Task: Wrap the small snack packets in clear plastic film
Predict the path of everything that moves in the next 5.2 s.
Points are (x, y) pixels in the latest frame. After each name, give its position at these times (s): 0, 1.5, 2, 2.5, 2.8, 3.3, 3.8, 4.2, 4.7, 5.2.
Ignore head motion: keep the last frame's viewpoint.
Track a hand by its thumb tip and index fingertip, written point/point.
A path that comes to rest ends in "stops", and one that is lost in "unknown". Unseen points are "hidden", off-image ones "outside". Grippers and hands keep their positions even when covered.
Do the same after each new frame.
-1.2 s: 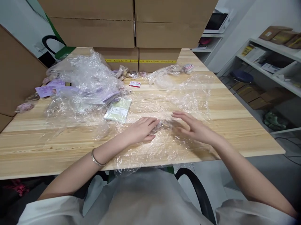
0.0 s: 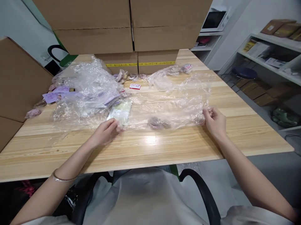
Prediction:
clear plastic film sheet: (161, 114) (156, 122) (159, 123) (161, 122) (157, 122) (159, 121) (161, 117) (164, 116) (147, 115) hidden
bunch of small brown and pink snack packets: (159, 123) (159, 128) (162, 126) (163, 122) (158, 123) (159, 121) (159, 117) (163, 117) (148, 117) hidden
left hand: (119, 121)/(119, 128) (130, 127)/(138, 126) (129, 119)/(127, 120) (142, 122)/(149, 119) (139, 121)/(134, 126) (146, 131)/(150, 121) (142, 115)/(147, 108) (163, 133)/(164, 118) (132, 120)/(140, 114) (162, 110)/(172, 105)
right hand: (204, 110)/(205, 116) (188, 132)/(176, 126) (192, 124)/(201, 130) (182, 130)/(176, 122) (176, 119)/(182, 128) (177, 129)/(170, 123) (178, 114)/(179, 111) (172, 119)/(172, 120) (157, 123)/(150, 115) (155, 124)/(154, 123)

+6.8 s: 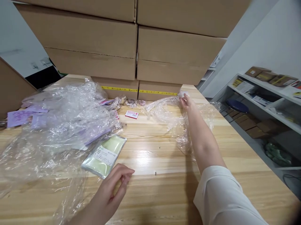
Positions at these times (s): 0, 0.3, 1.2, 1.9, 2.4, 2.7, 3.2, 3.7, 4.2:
clear plastic film sheet: (182, 96) (183, 95) (184, 111) (184, 111) (184, 111) hidden hidden hidden hidden
bunch of small brown and pink snack packets: (183, 97) (184, 96) (184, 112) (184, 112) (184, 112) hidden hidden hidden hidden
clear plastic film sheet: (163, 103) (163, 103) (138, 197) (146, 182) (145, 181) (147, 182) (157, 178) (167, 182) (168, 177)
left hand: (126, 178)/(135, 174) (126, 180)/(135, 175) (124, 172)/(133, 168) (137, 181)/(134, 183) (133, 180)/(135, 175) (124, 167)/(130, 179) (118, 162)/(120, 168) unknown
right hand: (182, 92)/(181, 93) (179, 98)/(184, 92) (151, 208)/(145, 210) (151, 173)/(152, 177) (160, 164)/(154, 180) (160, 168)/(154, 175) (201, 173)/(182, 162) (210, 169)/(196, 168) (211, 160)/(202, 147)

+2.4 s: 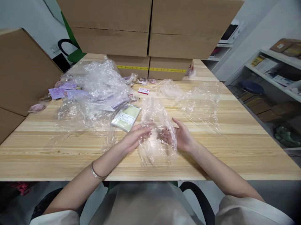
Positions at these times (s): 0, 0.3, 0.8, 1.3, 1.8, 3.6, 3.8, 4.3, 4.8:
clear plastic film sheet: (158, 133) (159, 133) (167, 131) (174, 140) (176, 131) (154, 147) (160, 144) (159, 140) (162, 131)
red and white snack packets: (143, 91) (143, 91) (143, 91) (143, 91) (143, 91) (137, 89) (151, 91) (162, 138) (163, 139)
left hand: (151, 125)/(152, 126) (143, 120)/(148, 127) (139, 117)/(139, 122) unknown
right hand: (170, 118)/(165, 128) (170, 121)/(165, 127) (202, 120)/(187, 120) (210, 125)/(198, 128) (211, 116)/(205, 111) (135, 92)/(138, 89) (149, 97)/(150, 92) (165, 153)/(161, 135) (188, 149)/(185, 150)

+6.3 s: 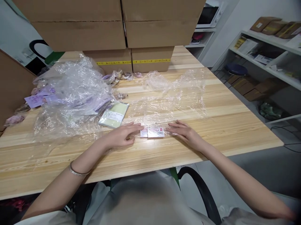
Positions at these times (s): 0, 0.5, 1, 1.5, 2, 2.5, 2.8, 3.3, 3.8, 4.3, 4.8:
clear plastic film sheet: (153, 123) (154, 120) (154, 120) (155, 121) (156, 121) (156, 120) (159, 120) (155, 118) (147, 120) (159, 119) (155, 117)
red and white snack packets: (152, 133) (154, 125) (154, 123) (155, 123) (157, 122) (155, 120) (157, 120) (154, 118) (149, 119) (159, 120) (155, 117)
left hand: (135, 139)/(145, 128) (137, 122)/(137, 126) (141, 129)/(146, 119) (139, 120)/(139, 124) (144, 131)/(146, 122) (138, 115)/(138, 110) (152, 126)/(152, 111) (155, 123)/(156, 116) (138, 125)/(134, 123) (158, 127)/(162, 115) (154, 128)/(156, 112)
right hand: (173, 134)/(165, 131) (174, 122)/(177, 128) (170, 132)/(165, 120) (170, 118)/(174, 125) (171, 128)/(166, 119) (172, 116)/(178, 112) (170, 121)/(176, 118) (164, 116)/(165, 110) (152, 131)/(152, 114) (160, 126)/(156, 109) (161, 119)/(155, 112)

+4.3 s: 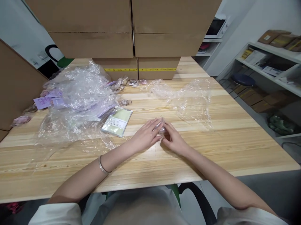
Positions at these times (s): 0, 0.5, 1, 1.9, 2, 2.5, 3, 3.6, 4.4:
clear plastic film sheet: (162, 129) (158, 127) (187, 97) (178, 75) stops
red and white snack packets: (162, 129) (158, 127) (188, 98) (178, 75) stops
clear plastic film sheet: (161, 89) (161, 89) (161, 89) (154, 92) (149, 99) (143, 132) (147, 128) (163, 119) (137, 128)
left hand: (161, 138)/(165, 125) (156, 138)/(160, 121) (149, 130)/(150, 122) (137, 123)/(139, 122) (137, 121)/(141, 121) (133, 120)/(140, 119) (126, 115)/(134, 111) (141, 132)/(150, 139) (153, 153)/(152, 141)
right hand: (163, 137)/(160, 119) (164, 129)/(158, 121) (190, 95)/(189, 99) (157, 95)/(157, 94) (153, 108)/(149, 105) (151, 121)/(151, 115) (181, 101)/(173, 112) (177, 80)/(173, 78) (130, 87)/(132, 80)

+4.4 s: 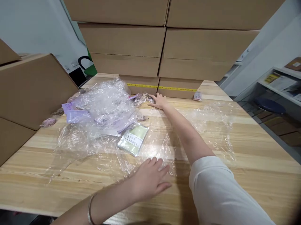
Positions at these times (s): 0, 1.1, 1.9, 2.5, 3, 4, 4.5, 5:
clear plastic film sheet: (155, 150) (166, 164) (180, 162) (185, 155) (176, 153) (183, 157) (181, 157) (182, 153)
bunch of round dark and pink snack packets: (150, 99) (167, 149) (174, 151) (178, 154) (172, 155) (175, 156) (177, 154) (177, 150)
left hand: (172, 186)/(169, 167) (161, 163)/(162, 148) (149, 185)/(155, 169) (152, 149)/(152, 153) (147, 140)/(146, 139) (156, 148)/(151, 154) (156, 159)/(163, 148) (155, 143)/(154, 138)
right hand: (149, 102)/(151, 95) (178, 155)/(172, 136) (222, 180)/(203, 164) (215, 151)/(215, 156) (206, 153)/(217, 156) (207, 156)/(207, 159) (206, 168)/(195, 155) (208, 152)/(210, 148)

